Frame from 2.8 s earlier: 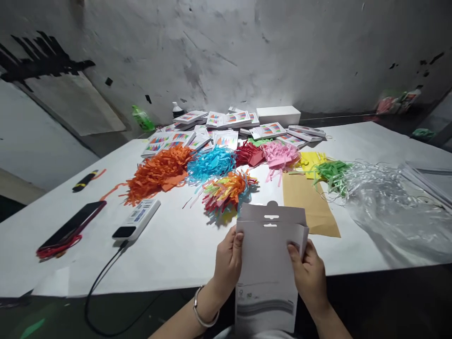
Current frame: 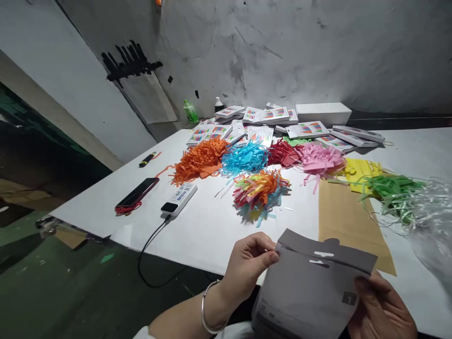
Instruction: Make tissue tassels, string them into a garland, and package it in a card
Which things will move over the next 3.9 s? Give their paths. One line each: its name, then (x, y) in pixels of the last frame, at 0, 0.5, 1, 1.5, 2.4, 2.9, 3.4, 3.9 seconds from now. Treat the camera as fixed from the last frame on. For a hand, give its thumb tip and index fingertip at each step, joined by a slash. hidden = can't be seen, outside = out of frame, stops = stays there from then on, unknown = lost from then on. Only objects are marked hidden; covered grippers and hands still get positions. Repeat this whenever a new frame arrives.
left hand: (280, 256)/(273, 254) (284, 256)/(279, 249) (287, 255)/(288, 245) (287, 247)/(278, 249) (291, 245)/(302, 248) (302, 257)/(306, 254) (303, 250)/(312, 237) (306, 246)/(315, 234)
right hand: (358, 277)/(366, 281) (362, 278)/(370, 280) (361, 272)/(368, 274) (358, 279)/(366, 282) (359, 273)/(345, 256) (333, 264)/(322, 245) (326, 249)/(319, 241) (326, 249)/(318, 243)

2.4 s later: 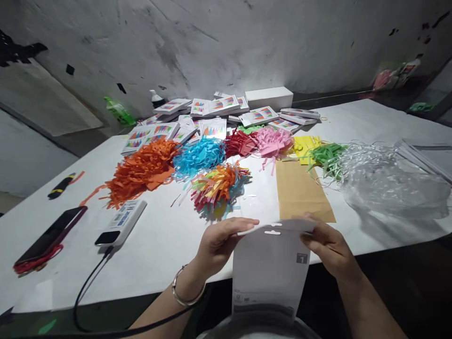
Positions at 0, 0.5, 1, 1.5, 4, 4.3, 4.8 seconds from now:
white printed card package: (270, 273) (267, 270) (265, 273) (266, 271) hidden (252, 240) (257, 232)
left hand: (243, 235)/(252, 234) (255, 242)/(259, 237) (256, 234)/(262, 219) (259, 230)/(265, 216) unknown
right hand: (302, 237)/(291, 226) (282, 237)/(272, 224) (278, 225)/(272, 220) (279, 225)/(272, 222) (305, 222)/(304, 211) (301, 220)/(303, 209) (309, 209)/(305, 200)

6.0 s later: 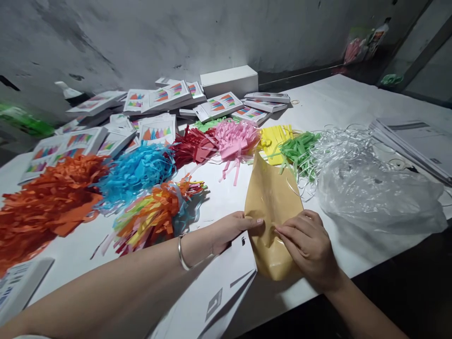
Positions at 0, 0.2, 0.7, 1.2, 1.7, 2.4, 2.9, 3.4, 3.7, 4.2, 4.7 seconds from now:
white printed card package: (205, 297) (207, 296) (208, 303) (198, 300) outside outside outside outside outside outside (100, 319)
multicolored tassel bundle: (155, 214) (155, 214) (155, 214) (155, 214) (155, 214) (155, 214) (155, 214) (155, 214) (155, 214) (155, 214) (145, 226)
brown sticker sheet: (273, 215) (273, 214) (271, 215) (255, 203) (237, 216) stops
left hand: (268, 223)/(268, 228) (267, 221)/(266, 226) (268, 223)/(269, 226) (252, 209)/(253, 213) (192, 231)/(196, 207) (142, 296)/(160, 267) (133, 322)/(156, 286) (126, 329)/(159, 285) (79, 327)/(124, 281) outside outside/(161, 320)
right hand: (283, 229)/(275, 231) (284, 230)/(279, 235) (278, 224)/(272, 222) (299, 229)/(299, 229) (234, 236)/(259, 193) (178, 309)/(183, 317) (179, 308)/(195, 274) (175, 313)/(193, 259) outside/(224, 244) outside (136, 207)/(160, 197)

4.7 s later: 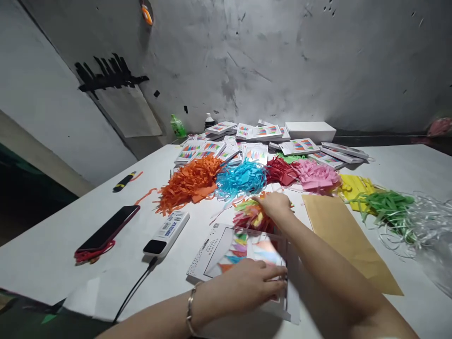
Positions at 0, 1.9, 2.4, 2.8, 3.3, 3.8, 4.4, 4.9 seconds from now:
white printed card package: (244, 264) (264, 274) (272, 268) (273, 266) (275, 270) (286, 249) (298, 250) (319, 263)
multicolored tassel bundle: (254, 215) hidden hidden hidden hidden (284, 207) (297, 209) (314, 221)
left hand: (277, 298)/(286, 289) (241, 262)/(237, 237) (261, 276)/(261, 241) (264, 278)/(263, 245) (280, 261)/(274, 246) (290, 280)/(284, 262) (294, 270)/(283, 244) (288, 255)/(265, 216)

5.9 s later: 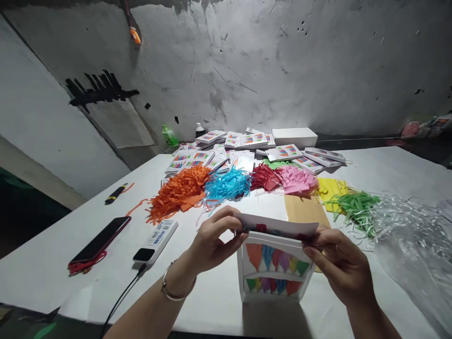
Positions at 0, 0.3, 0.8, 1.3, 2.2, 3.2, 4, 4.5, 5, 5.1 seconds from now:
white printed card package: (275, 259) (275, 262) (278, 281) (273, 263) (268, 254) (271, 263) (273, 273) (271, 278) (270, 285) (270, 285)
left hand: (243, 235)/(240, 237) (244, 240)/(242, 235) (255, 241)/(261, 239) (253, 238)/(259, 235) (248, 228)/(253, 221) (249, 233)/(254, 229) (260, 257)/(266, 239) (260, 244)/(263, 232) (265, 245)/(269, 237) (265, 245)/(268, 238)
right hand: (307, 251)/(314, 250) (307, 253)/(314, 245) (295, 249)/(296, 241) (297, 239)/(293, 234) (304, 239)/(310, 223) (299, 236)/(290, 226) (300, 245)/(286, 241) (295, 250)/(285, 237) (287, 250)/(264, 236) (287, 247)/(264, 234)

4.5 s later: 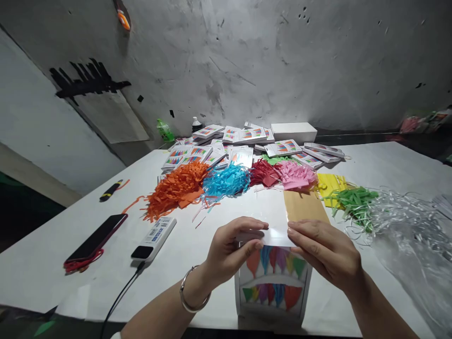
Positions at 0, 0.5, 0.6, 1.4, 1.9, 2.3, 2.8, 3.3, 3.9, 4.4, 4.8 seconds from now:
white printed card package: (273, 278) (272, 285) (273, 285) (271, 285) (268, 231) (261, 232) (261, 232) (263, 229) (278, 227) (276, 229) (269, 233)
left hand: (261, 243)/(265, 231) (267, 244)/(270, 235) (266, 244)/(270, 237) (265, 240)/(268, 227) (264, 219)/(251, 188) (265, 219)/(257, 202) (263, 220)/(254, 193) (255, 208)/(247, 190) (274, 216)/(274, 218) (268, 216)/(271, 215) (257, 217)/(262, 210)
right hand: (297, 248)/(288, 236) (288, 248)/(266, 235) (288, 245)/(265, 233) (292, 243)/(274, 232) (290, 219)/(272, 210) (278, 215)/(265, 211) (268, 208)/(255, 211) (285, 212)/(269, 211) (296, 209)/(285, 213) (295, 227)/(282, 209) (297, 222)/(286, 210)

